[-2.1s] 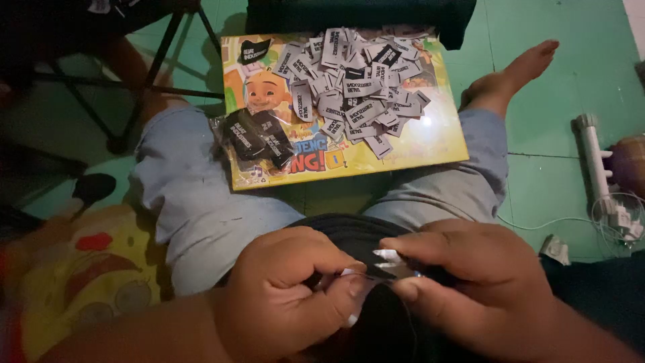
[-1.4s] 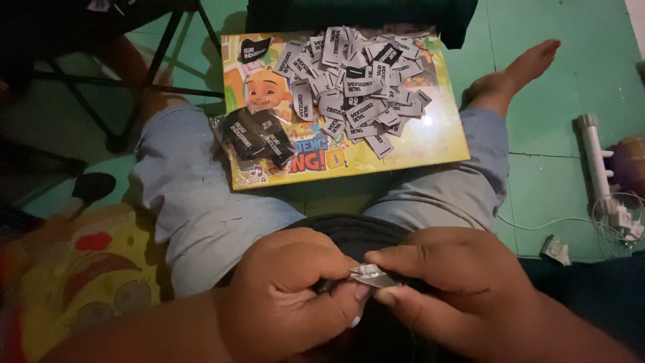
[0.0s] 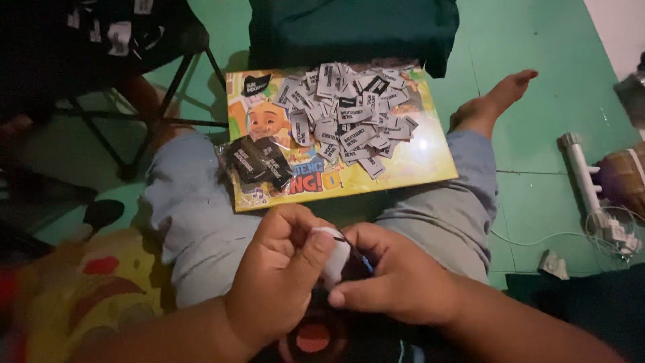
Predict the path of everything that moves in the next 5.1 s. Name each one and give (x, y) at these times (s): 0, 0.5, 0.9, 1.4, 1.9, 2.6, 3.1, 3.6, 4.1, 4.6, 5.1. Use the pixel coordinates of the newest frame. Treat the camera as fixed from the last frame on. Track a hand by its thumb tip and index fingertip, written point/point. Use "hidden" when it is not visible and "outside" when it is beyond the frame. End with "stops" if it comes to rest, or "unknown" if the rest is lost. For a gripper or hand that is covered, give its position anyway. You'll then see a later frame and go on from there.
small thread snips: (359, 256) (349, 250) (404, 212) (388, 223) (386, 219) (381, 223) (356, 242) (352, 245) stops
grey printed fabric label: (334, 256) (313, 255) (330, 232) (336, 255) (329, 249) (332, 254) (322, 246) stops
left hand: (323, 237)/(317, 233) (301, 227)/(277, 217) (287, 225)/(265, 216) (350, 271)/(351, 213) (336, 240)/(334, 240) (335, 240)/(334, 242) (325, 236)/(324, 238) (334, 247)/(332, 249) stops
right hand: (336, 297)/(338, 265) (327, 281)/(332, 261) (370, 233)/(387, 217) (363, 248)/(372, 231) (358, 245)/(366, 224) (359, 244)/(363, 234) (364, 253)/(354, 242) (361, 255)/(346, 242) (364, 252)/(350, 245) (363, 256)/(349, 250) (360, 257)/(345, 251)

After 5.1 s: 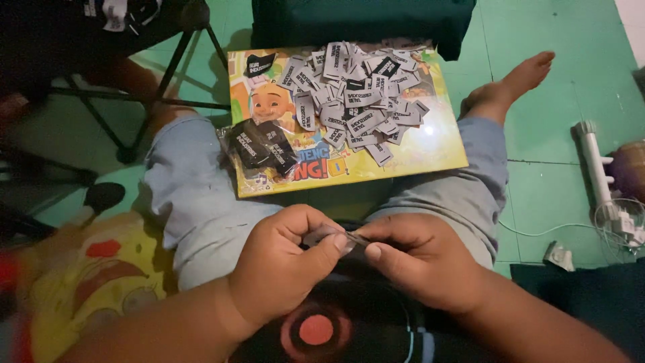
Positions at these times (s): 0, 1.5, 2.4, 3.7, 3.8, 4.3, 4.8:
small thread snips: (361, 241) (357, 240) (356, 241) (399, 203) (398, 204) (394, 98) (453, 196)
grey printed fabric label: (331, 239) (333, 242) (335, 246) (345, 226) (346, 229) (356, 111) (363, 102)
left hand: (342, 240)/(341, 240) (344, 243)/(342, 246) (355, 255)/(341, 260) (340, 238)/(343, 245) (331, 226)/(320, 253) (298, 211)/(302, 213) (275, 203)/(272, 199)
right hand: (369, 250)/(352, 243) (361, 251)/(347, 246) (361, 254)/(347, 242) (381, 223)/(377, 204) (374, 216)/(377, 217) (372, 108)/(374, 112) (450, 196)/(452, 205)

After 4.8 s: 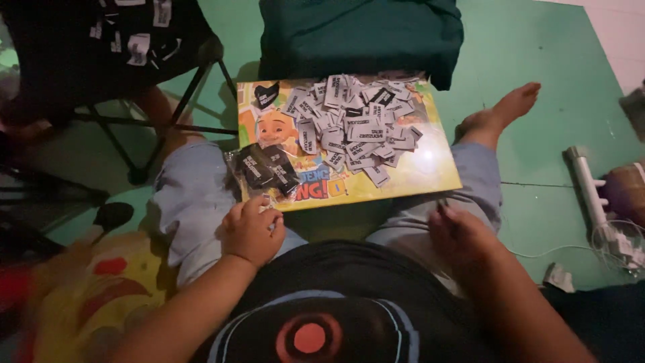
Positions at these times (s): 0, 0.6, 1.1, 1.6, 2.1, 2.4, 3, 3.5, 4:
small thread snips: (446, 215) (469, 217) (382, 134) (392, 111) (369, 220) (356, 230) (348, 233) stops
grey printed fabric label: hidden hidden hidden (371, 111) (333, 226) (319, 256) (322, 248) stops
left hand: (279, 222)/(276, 218) (282, 213)/(284, 200) (282, 219)/(284, 206) (295, 217)/(295, 210) (323, 209)/(343, 211) (318, 230)/(332, 226) (326, 241)/(323, 236) (329, 245)/(333, 238) (327, 243)/(333, 238)
right hand: (444, 215)/(446, 224) (477, 213)/(472, 227) (375, 138)/(382, 134) (374, 115)/(376, 115) (350, 239)/(346, 233) (361, 246)/(346, 215) (355, 250)/(351, 216) (355, 247)/(348, 217) (352, 246)/(350, 217)

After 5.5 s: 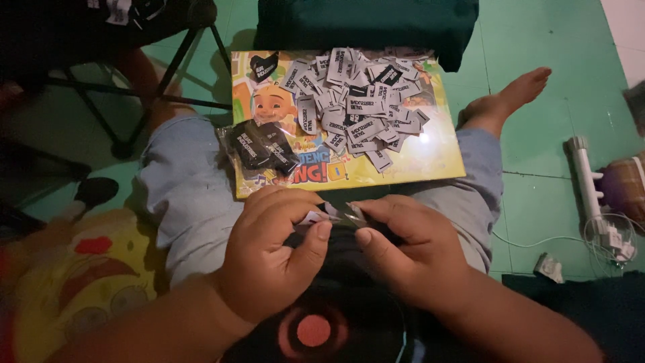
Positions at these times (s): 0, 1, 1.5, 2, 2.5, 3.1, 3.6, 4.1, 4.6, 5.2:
small thread snips: (352, 217) (343, 222) (347, 223) (343, 224) (343, 224) (345, 223) (361, 205) (368, 223) (379, 213) (381, 210)
grey printed fabric label: (315, 218) (315, 221) (314, 221) (304, 223) (304, 223) (306, 223) (313, 224) (322, 234) (325, 245) (327, 244)
left hand: (322, 224)/(320, 212) (320, 225)/(320, 216) (319, 220)/(324, 212) (316, 219)/(319, 209) (316, 220)/(320, 208) (316, 222)/(320, 211) (316, 213)/(321, 210) (338, 226)/(336, 231) (336, 230)/(337, 240) (337, 236)/(337, 250)
right hand: (362, 236)/(353, 207) (354, 244)/(340, 219) (356, 238)/(342, 222) (351, 241)/(340, 221) (351, 239)/(337, 221) (354, 238)/(338, 221) (367, 218)/(358, 203) (353, 232)/(352, 240) (360, 220)/(364, 232) (363, 217)/(369, 231)

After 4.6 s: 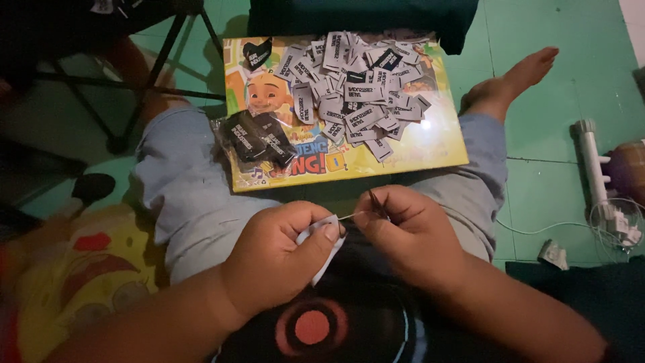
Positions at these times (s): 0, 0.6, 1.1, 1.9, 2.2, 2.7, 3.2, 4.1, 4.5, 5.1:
small thread snips: (378, 207) (380, 205) (363, 212) (350, 220) (349, 222) (348, 223) (349, 225) (368, 204) (351, 215) (344, 217)
grey printed fabric label: (322, 242) (324, 241) (319, 217) (324, 235) (325, 237) (326, 238) (327, 239) (334, 236) stops
left hand: (333, 227)/(334, 236) (335, 232)/(334, 247) (317, 204)/(327, 200) (331, 224)/(330, 223) (335, 229)/(335, 227) (340, 234)/(341, 226) (342, 236)/(341, 227) (332, 221)/(335, 218) (333, 222)/(337, 218) (337, 225)/(339, 220)
right hand: (359, 214)/(363, 227) (362, 212)/(368, 226) (370, 223)/(350, 217) (346, 235)/(335, 223) (345, 236)/(340, 236) (348, 239)/(341, 236) (350, 237)/(341, 234) (368, 219)/(349, 211) (347, 234)/(336, 229) (346, 233)/(353, 241)

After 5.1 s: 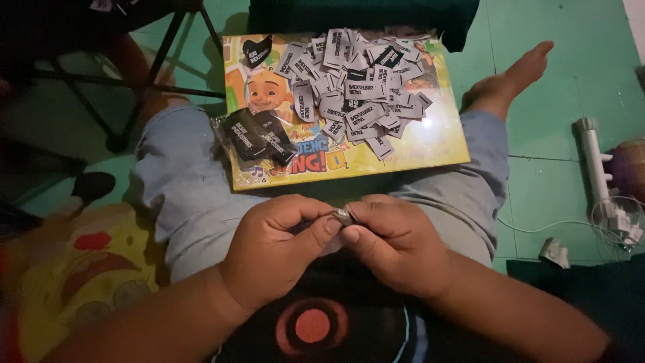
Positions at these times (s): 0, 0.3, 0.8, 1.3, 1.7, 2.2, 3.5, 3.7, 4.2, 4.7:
small thread snips: (345, 216) (373, 194) (344, 213) (341, 214) (344, 216) (369, 199) (374, 192) (379, 187) (359, 204) (365, 210)
grey printed fabric label: (332, 234) (336, 234) (329, 232) (328, 233) (330, 233) (330, 228) (315, 220) (314, 220) (311, 221) (330, 230)
left hand: (338, 224)/(339, 219) (333, 220)/(337, 215) (335, 218)/(339, 215) (335, 219)/(337, 215) (336, 220)/(339, 219) (325, 208)/(329, 206) (339, 221)/(336, 221) (335, 219)/(334, 220) (324, 211)/(326, 205) (340, 228)/(329, 241)
right hand: (346, 232)/(354, 240) (377, 203)/(357, 201) (344, 231)/(340, 225) (340, 229)/(348, 236) (344, 231)/(347, 237) (371, 211)/(357, 208) (356, 204)/(361, 213) (359, 199)/(366, 208) (365, 207)/(344, 199) (344, 218)/(344, 225)

